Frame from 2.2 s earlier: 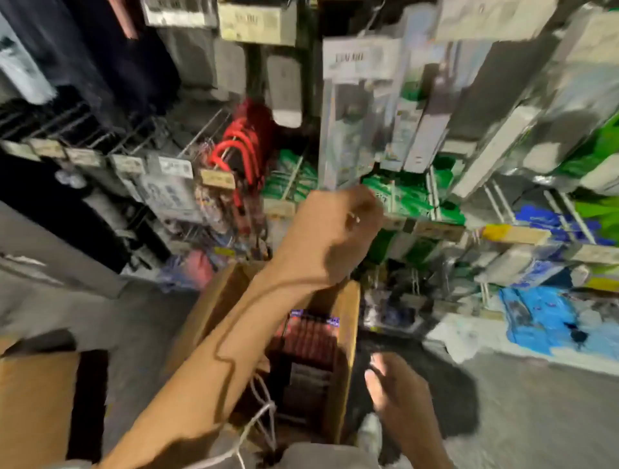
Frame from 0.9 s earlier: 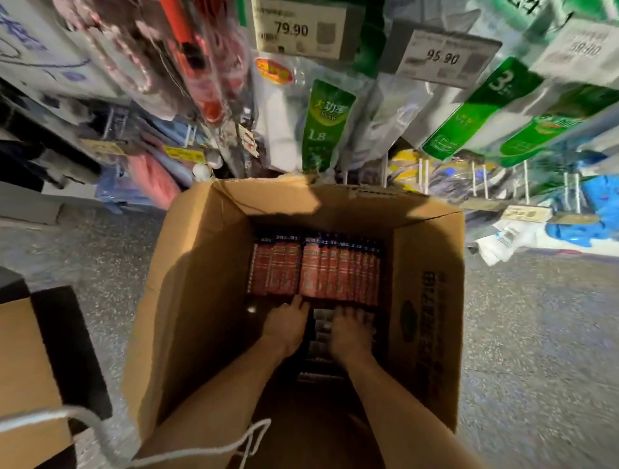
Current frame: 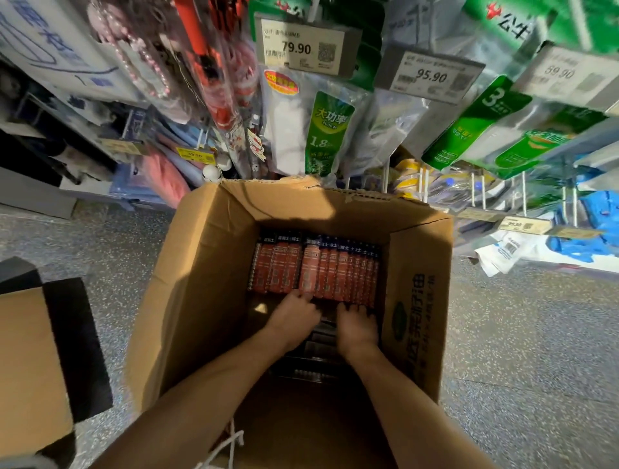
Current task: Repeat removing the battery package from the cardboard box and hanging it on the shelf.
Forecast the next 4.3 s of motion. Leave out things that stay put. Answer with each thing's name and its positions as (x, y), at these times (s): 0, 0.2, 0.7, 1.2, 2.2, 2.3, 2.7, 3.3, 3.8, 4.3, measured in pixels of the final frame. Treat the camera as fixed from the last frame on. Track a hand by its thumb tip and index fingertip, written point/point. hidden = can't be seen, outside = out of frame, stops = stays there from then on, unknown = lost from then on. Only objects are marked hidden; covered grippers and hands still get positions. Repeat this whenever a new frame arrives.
black Duracell battery pack: hidden hidden (322, 341) (328, 320) (379, 327) (399, 340) outside hidden hidden hidden
black Duracell battery pack: hidden hidden (304, 342) (297, 329) (279, 292) (274, 281) (304, 199) hidden hidden hidden
left hand: (301, 319)/(304, 318) (297, 319)/(298, 314) (281, 290)/(296, 288) (308, 334)/(297, 322) (262, 309)/(271, 290) (259, 301)/(266, 278) (284, 217)/(282, 177) unknown
right hand: (347, 332)/(343, 307) (342, 307)/(332, 311) (303, 302)/(287, 318) (312, 310)/(318, 310) (358, 291)/(371, 286) (372, 284)/(386, 281) (495, 165)/(511, 143) unknown

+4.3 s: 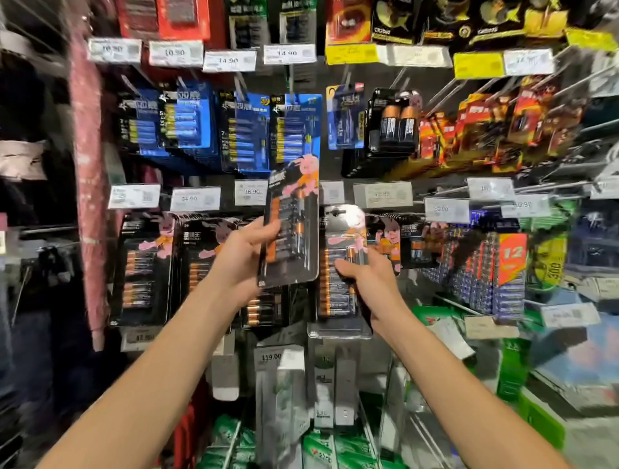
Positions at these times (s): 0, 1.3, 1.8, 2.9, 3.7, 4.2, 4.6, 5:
black Duracell battery pack: (341, 272) (331, 264) (322, 217) hidden hidden hidden hidden hidden
black Duracell battery pack: (290, 222) (293, 274) (320, 282) (323, 261) (319, 255) (315, 243) (314, 242) (310, 281)
left hand: (283, 227)/(293, 217) (286, 281)/(293, 264) (316, 288)/(317, 274) (309, 242)/(295, 205) (336, 252)/(330, 236) (330, 260)/(326, 232) (334, 258)/(322, 232) (320, 359)/(322, 340)
right hand: (329, 258)/(339, 240) (330, 268)/(330, 267) (318, 290)/(325, 273) (323, 273)/(326, 257) (340, 315)/(344, 284) (347, 356)/(341, 329) (345, 386)/(338, 359) outside/(328, 464)

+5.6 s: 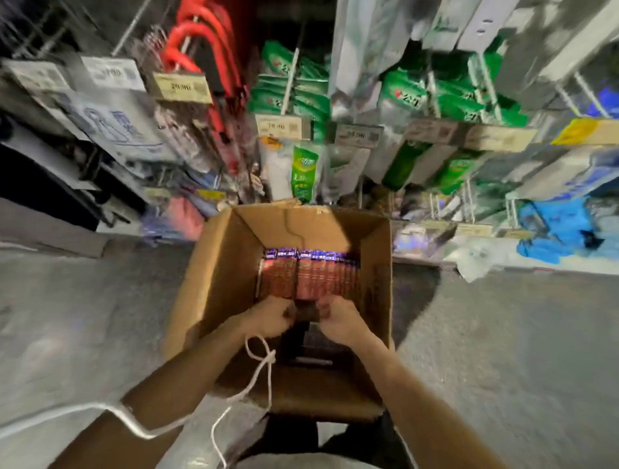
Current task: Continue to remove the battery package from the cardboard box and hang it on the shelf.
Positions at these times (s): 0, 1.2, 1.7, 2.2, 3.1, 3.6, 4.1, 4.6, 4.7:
black Duracell battery pack: hidden hidden (298, 291) (319, 276) (375, 262) (495, 183) outside hidden hidden
black Duracell battery pack: hidden hidden (289, 295) (304, 267) (321, 259) (324, 201) outside hidden hidden
left hand: (287, 319)/(290, 321) (290, 318)/(299, 314) (261, 282)/(272, 278) (248, 187)/(254, 184) (335, 296)/(323, 262) (344, 238)/(330, 201) (402, 96)/(393, 12) outside unknown
right hand: (325, 321)/(317, 312) (324, 337)/(321, 317) (291, 310)/(297, 284) (320, 275)/(303, 242) (358, 263)/(359, 252) (451, 194)/(459, 179) (604, 68)/outside outside unknown

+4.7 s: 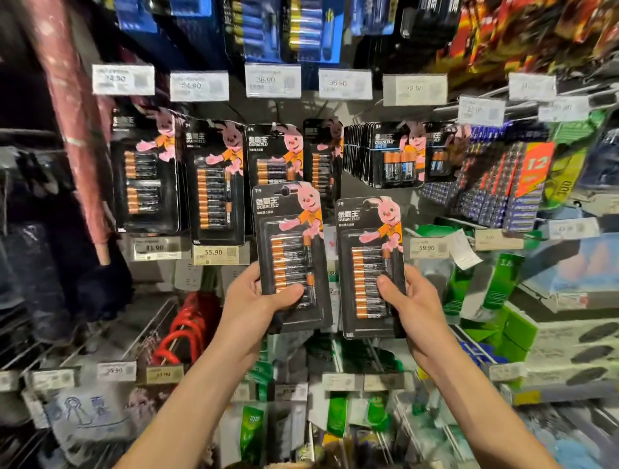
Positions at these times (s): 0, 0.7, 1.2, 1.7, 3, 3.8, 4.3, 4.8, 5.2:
black Duracell battery pack: (371, 268) (375, 183) (378, 171) (357, 150) (358, 148) (341, 124) hidden hidden hidden
black Duracell battery pack: (292, 257) (306, 148) (317, 70) (309, 32) (309, 129) (371, 209) (351, 156) (343, 169) (341, 166)
white price tag in flip holder: (345, 84) (345, 84) (345, 84) (358, 57) (355, 75) (355, 75) (355, 52) (349, 72) (342, 87)
left hand: (304, 294)/(293, 267) (314, 183)/(310, 163) (327, 107)/(323, 93) (318, 78)/(317, 59) (314, 166)/(309, 149) (344, 179)/(343, 163) (325, 62)/(336, 48) (336, 98)/(350, 80) (347, 162)/(350, 138)
right hand: (378, 279)/(376, 269) (376, 199)/(375, 191) (377, 184)/(378, 178) (355, 160)/(355, 157) (347, 179)/(354, 190) (369, 215)/(372, 205) (353, 163)/(353, 160) (342, 166)/(342, 169) (358, 202)/(361, 194)

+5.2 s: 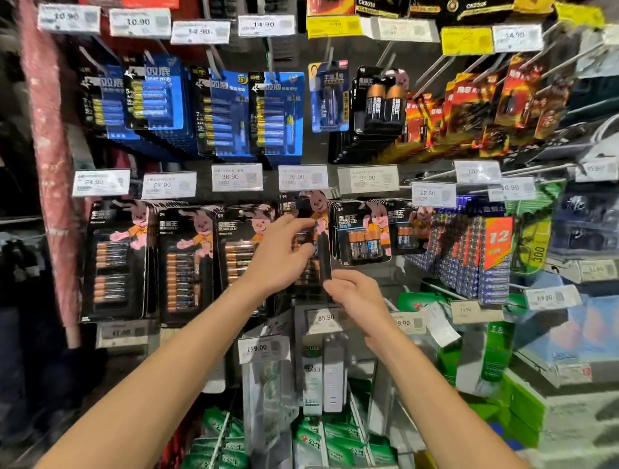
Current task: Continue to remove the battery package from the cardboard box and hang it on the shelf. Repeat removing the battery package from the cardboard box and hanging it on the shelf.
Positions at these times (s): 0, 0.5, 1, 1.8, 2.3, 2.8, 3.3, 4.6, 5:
black Duracell battery pack: (306, 247) (302, 242) hidden hidden (299, 236) stops
right hand: (323, 282)/(328, 272) (341, 373)/(341, 349) unknown

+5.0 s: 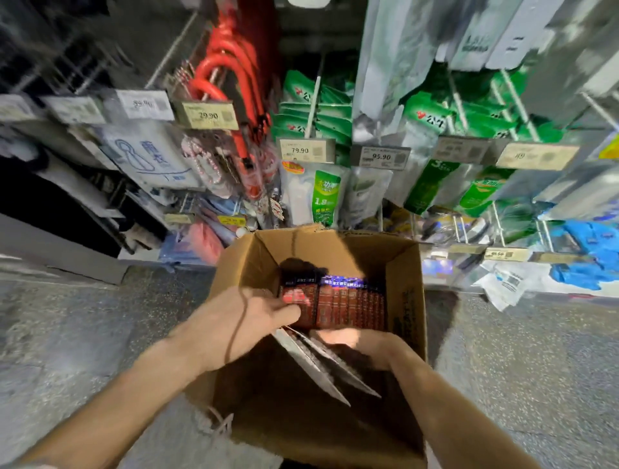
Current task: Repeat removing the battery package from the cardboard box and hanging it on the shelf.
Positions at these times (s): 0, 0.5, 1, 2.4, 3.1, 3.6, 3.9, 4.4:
black Duracell battery pack: (337, 361) (379, 331) outside hidden hidden hidden hidden hidden
black Duracell battery pack: (309, 366) (335, 300) (511, 50) hidden hidden hidden hidden hidden
left hand: (260, 330)/(291, 314) (305, 231)/(306, 184) outside/(588, 48) unknown
right hand: (313, 335)/(310, 340) (364, 350)/(338, 306) (564, 216)/(541, 138) unknown

